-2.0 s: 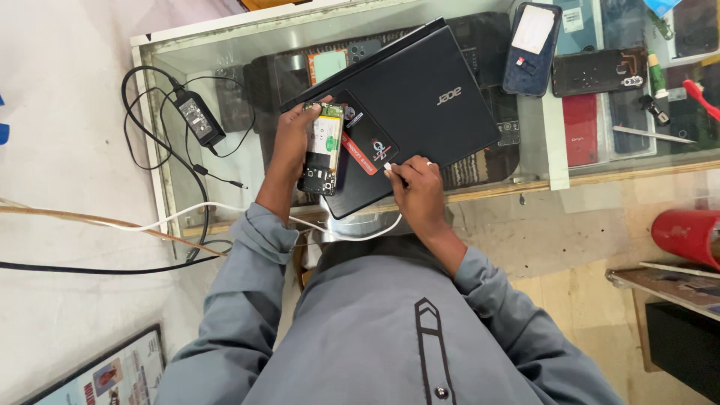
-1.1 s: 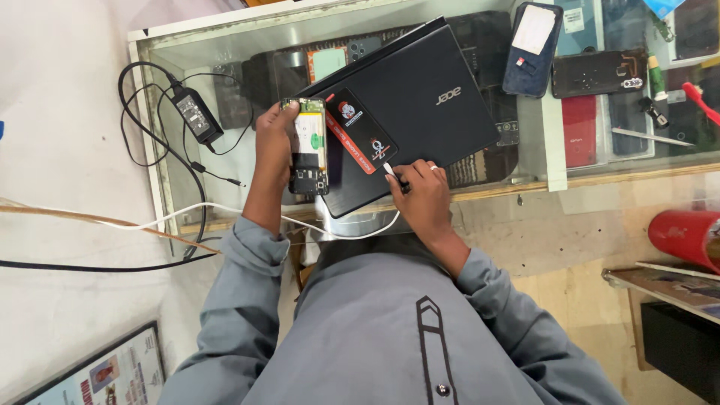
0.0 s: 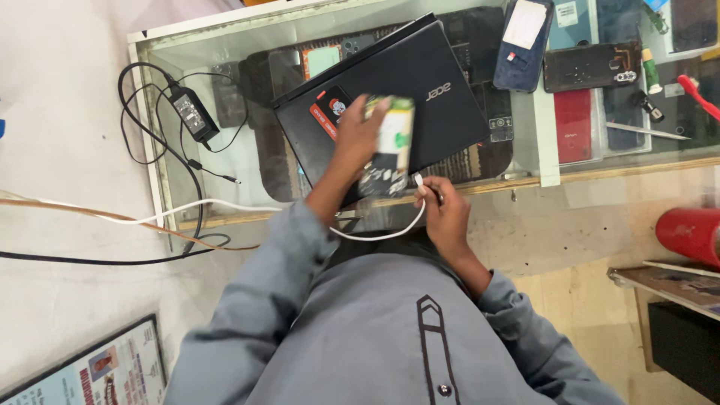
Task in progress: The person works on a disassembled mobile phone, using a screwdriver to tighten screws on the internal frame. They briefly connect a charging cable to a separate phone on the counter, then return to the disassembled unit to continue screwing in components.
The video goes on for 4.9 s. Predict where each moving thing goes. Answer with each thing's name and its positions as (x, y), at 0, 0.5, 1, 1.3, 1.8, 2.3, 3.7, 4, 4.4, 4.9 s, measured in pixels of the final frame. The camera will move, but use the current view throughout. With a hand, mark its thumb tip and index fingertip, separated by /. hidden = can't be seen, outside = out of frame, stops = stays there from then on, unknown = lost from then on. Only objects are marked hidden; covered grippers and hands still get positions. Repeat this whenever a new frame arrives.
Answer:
disassembled phone with exposed battery: (388, 146) (451, 105) (443, 95) stops
white charging cable: (333, 232) (292, 212) (340, 234) (281, 204) (277, 207) (292, 215) stops
black smartphone with red stripe: (333, 110) (333, 110) (333, 110) (333, 110) (354, 129) (368, 142) (368, 134) stops
left hand: (389, 98)/(384, 103) (460, 52)/(438, 55) (440, 64)/(418, 49) (353, 140)/(337, 135) (368, 166)/(359, 171) (381, 180)/(389, 182) (385, 164)/(393, 165) (386, 160)/(395, 162) stops
right hand: (423, 186)/(423, 183) (447, 190)/(447, 183) (428, 180)/(428, 174) (404, 145)/(405, 140) (398, 158)/(401, 154) (418, 168)/(418, 165) (414, 177)/(409, 175) (411, 174)/(406, 173) (409, 171)/(404, 170) (408, 167)/(403, 170)

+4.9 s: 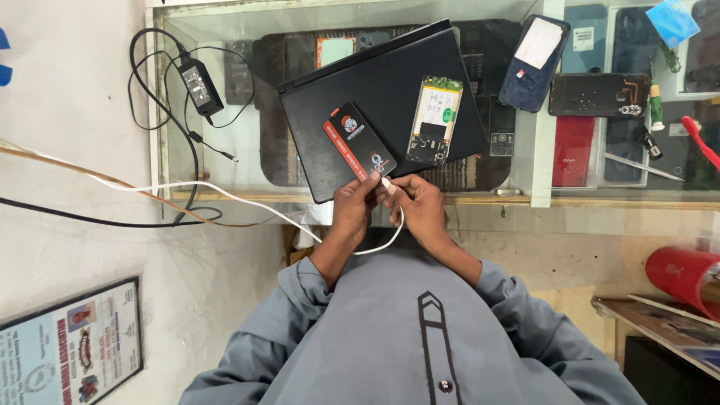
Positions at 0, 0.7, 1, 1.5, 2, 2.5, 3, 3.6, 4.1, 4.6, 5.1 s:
disassembled phone with exposed battery: (434, 120) (434, 120) (434, 120) (434, 120) (434, 120) (436, 110) (471, 105) (512, 154) (625, 202) (609, 204) (612, 199)
white charging cable: (278, 211) (277, 207) (277, 209) (278, 206) (291, 221) stops
small green circuit board: (669, 58) (669, 58) (669, 58) (669, 58) (669, 58) (669, 58) (669, 58) (669, 58) (669, 58) (669, 58) (677, 93)
left hand: (374, 174)/(383, 178) (368, 174)/(379, 181) (360, 187)/(375, 192) (348, 174)/(345, 174) (378, 195)/(375, 199) (410, 200)/(408, 188) (435, 176)/(432, 152) (498, 144)/(493, 131) (620, 165)/(617, 162) (601, 154)/(601, 162) (597, 154)/(601, 153)
right hand: (391, 186)/(387, 187) (384, 187)/(390, 184) (382, 189)/(390, 185) (389, 178)/(397, 177) (437, 160)/(447, 156) (424, 140)/(468, 111) (458, 137)/(499, 113) (505, 191)/(537, 162) (641, 209)/(632, 219) (697, 103)/(706, 100) (688, 89)/(705, 84)

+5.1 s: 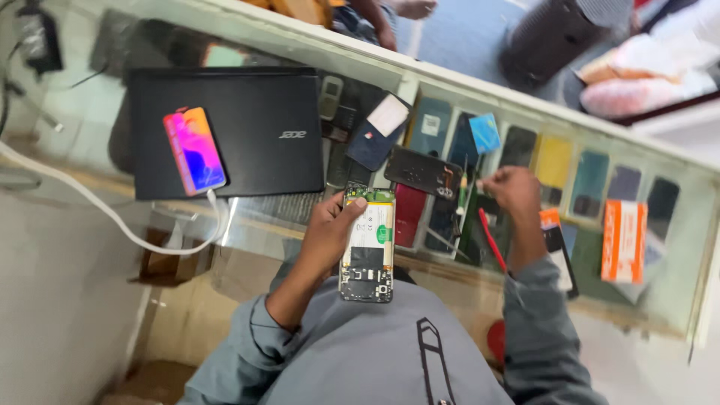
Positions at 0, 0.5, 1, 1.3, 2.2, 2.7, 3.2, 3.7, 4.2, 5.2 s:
disassembled phone with exposed battery: (368, 244) (369, 260) (367, 241) (381, 248) (419, 249) (394, 241) (404, 250) (437, 265) (455, 288) (457, 297)
small green circuit board: (479, 180) (351, 59) stops
small blue packet: (484, 133) (484, 133) (479, 126) (444, 92) (379, 66) hidden hidden hidden hidden hidden
red toothbrush: (491, 240) (491, 240) (491, 240) (491, 240) (491, 240) (502, 230) (537, 228) stops
small black phone speaker module: (454, 219) (454, 219) (454, 219) (454, 219) (454, 219) (454, 219) (451, 219) (528, 211) (459, 236) (466, 248)
left hand: (362, 201)/(372, 203) (354, 219)/(364, 220) (356, 201)/(365, 203) (371, 204)/(380, 208) (417, 207)/(422, 210) (379, 198)/(392, 200) (392, 212)/(400, 212) (433, 232)/(439, 222) (456, 258)/(458, 245) (460, 257)/(460, 262)
right hand: (472, 175)/(485, 176) (347, 60)/(353, 53) (468, 129)/(495, 115) (428, 94)/(441, 81) (451, 216)/(440, 214) (494, 224)/(500, 220) (457, 227)/(470, 225) (536, 215)/(530, 215) (488, 244)/(490, 231) (484, 256)/(488, 234)

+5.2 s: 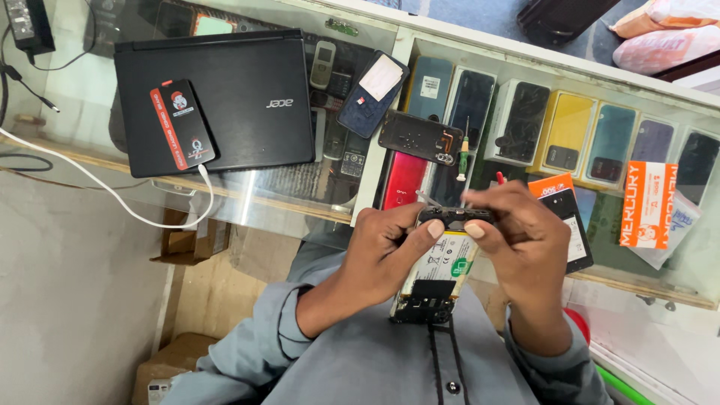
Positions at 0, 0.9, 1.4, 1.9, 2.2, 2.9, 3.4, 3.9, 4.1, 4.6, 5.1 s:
disassembled phone with exposed battery: (436, 266) (441, 273) (455, 260) (464, 258) (463, 255) (384, 224) (422, 234) (453, 268) stops
small black phone speaker module: (456, 217) (456, 226) (463, 240) (431, 225) (414, 218) (379, 202) (421, 223) hidden hidden hidden hidden
metal tweezers: (429, 200) (429, 200) (429, 200) (429, 200) (429, 200) (429, 200) (445, 201) (615, 293) (586, 337) (586, 331) (589, 324)
left hand: (439, 224)/(442, 230) (446, 228)/(442, 237) (453, 249)/(458, 236) (460, 278)/(471, 242) (460, 273)/(473, 240) (386, 205)/(384, 201) (430, 231)/(430, 213) (463, 283)/(460, 258) (465, 288)/(463, 264) (465, 287)/(461, 266) (465, 282)/(465, 264)
right hand: (469, 223)/(474, 200) (488, 233)/(475, 224) (491, 255)/(487, 231) (479, 271)/(490, 242) (479, 267)/(494, 245) (490, 204)/(499, 192) (458, 217)/(463, 213) (553, 275)/(577, 265) (527, 304)/(558, 301) (520, 288)/(545, 295) (521, 276)/(541, 285)

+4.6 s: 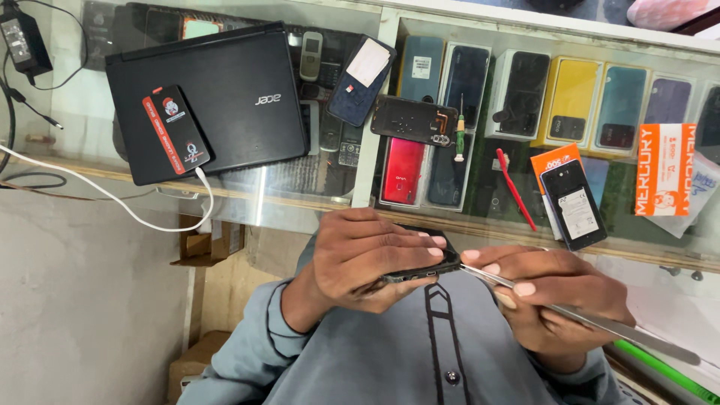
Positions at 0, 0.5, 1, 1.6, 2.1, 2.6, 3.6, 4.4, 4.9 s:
disassembled phone with exposed battery: (422, 261) (424, 258) (418, 254) (413, 247) (419, 242) (418, 244) (420, 235) (423, 238) (421, 251)
metal tweezers: (576, 314) (580, 307) (571, 298) (539, 290) (536, 292) (517, 289) (512, 266) (516, 269) (506, 276)
left hand: (440, 277)/(432, 255) (440, 271)/(437, 252) (437, 264)/(431, 242) (438, 265)/(436, 242) (443, 261)/(444, 236) (444, 260)/(445, 236) (445, 258)/(442, 232) (445, 260)/(445, 235) (453, 267)/(455, 240)
right hand: (501, 273)/(524, 279) (499, 261)/(517, 270) (499, 264)/(517, 266) (479, 265)/(502, 257) (472, 256)/(496, 257) (460, 254)/(489, 255) (462, 243)/(487, 235) (466, 248)/(493, 238) (456, 247)/(484, 245)

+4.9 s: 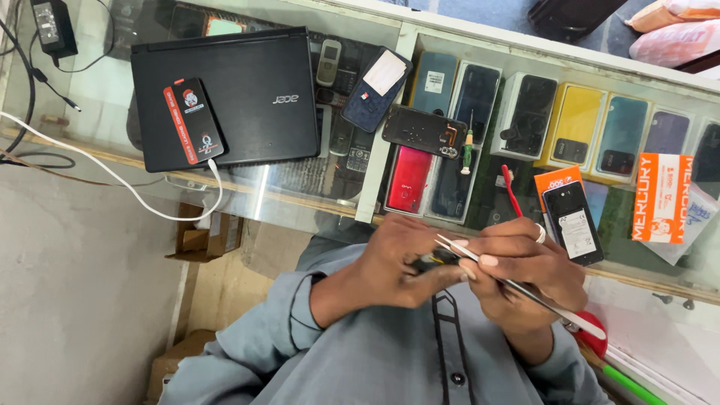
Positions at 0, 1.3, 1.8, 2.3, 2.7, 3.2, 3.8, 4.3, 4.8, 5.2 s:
disassembled phone with exposed battery: (436, 259) (450, 230) (458, 238) (445, 246) (445, 252) (443, 247) (426, 238) (374, 222) (381, 232) (370, 227)
small black phone speaker module: hidden hidden hidden hidden hidden hidden hidden (366, 169) (375, 178) (356, 179)
metal tweezers: (520, 287) (508, 282) (613, 298) (542, 286) (547, 292) (543, 285) (570, 226) (496, 189) stops
left hand: (466, 276)/(470, 251) (466, 242)/(472, 219) (471, 251)/(470, 232) (467, 263)/(466, 242) (466, 268)/(465, 246) (462, 263)/(460, 242) (424, 226)/(434, 219) (350, 164)/(375, 176) (356, 176)/(392, 166) (361, 178)/(393, 164)
right hand: (470, 257)/(498, 257) (490, 232)/(476, 227) (677, 289)/(593, 259) (500, 266)/(514, 260) (508, 267)/(516, 264) (505, 270)/(512, 259) (534, 224)/(536, 215) (486, 208)/(502, 204) (426, 144)/(428, 139) (422, 138)/(425, 138)

